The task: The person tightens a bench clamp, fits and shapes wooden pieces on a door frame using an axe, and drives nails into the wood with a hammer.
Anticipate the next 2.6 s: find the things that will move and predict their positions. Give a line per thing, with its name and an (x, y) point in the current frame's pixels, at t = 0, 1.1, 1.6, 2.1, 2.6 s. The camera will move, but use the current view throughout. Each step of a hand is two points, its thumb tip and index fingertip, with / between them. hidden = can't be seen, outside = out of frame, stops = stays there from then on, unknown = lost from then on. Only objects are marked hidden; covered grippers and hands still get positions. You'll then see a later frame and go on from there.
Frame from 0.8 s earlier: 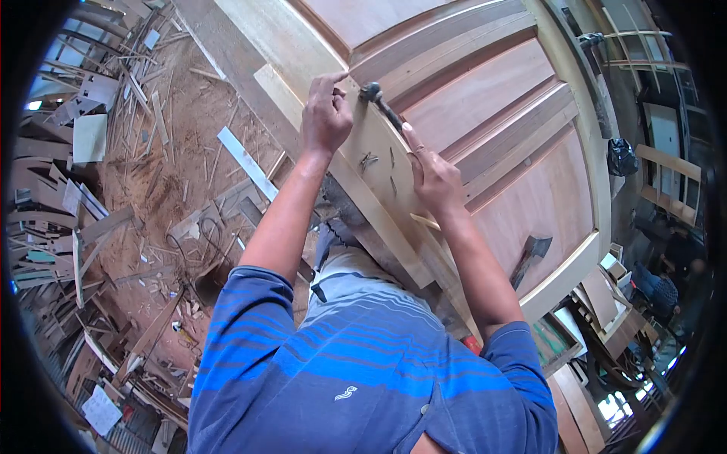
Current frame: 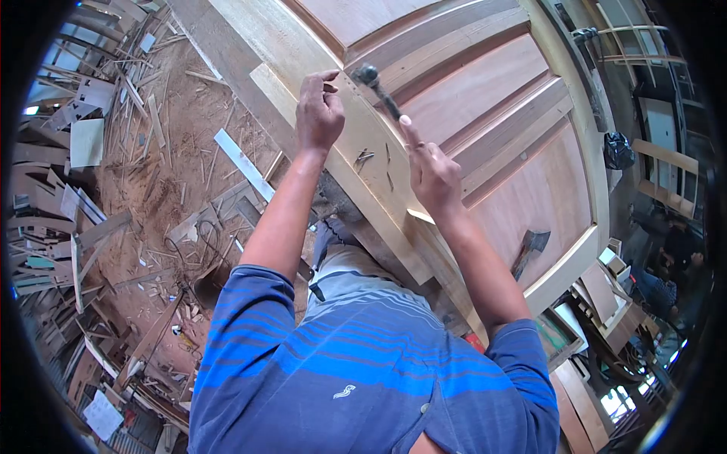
metal hammer with dark handle: (386, 100) (421, 127) (422, 127) (419, 126) (396, 111)
small metal nail: (387, 153) hidden (365, 95) stops
left hand: (327, 92)/(335, 72) (389, 154)/(397, 149) (363, 96)/(361, 89) (365, 99)/(363, 91) (366, 102)/(362, 83)
right hand: (413, 151)/(404, 118) (429, 168)/(437, 138) (429, 168)/(437, 139) (429, 168)/(437, 139) (419, 159)/(421, 129)

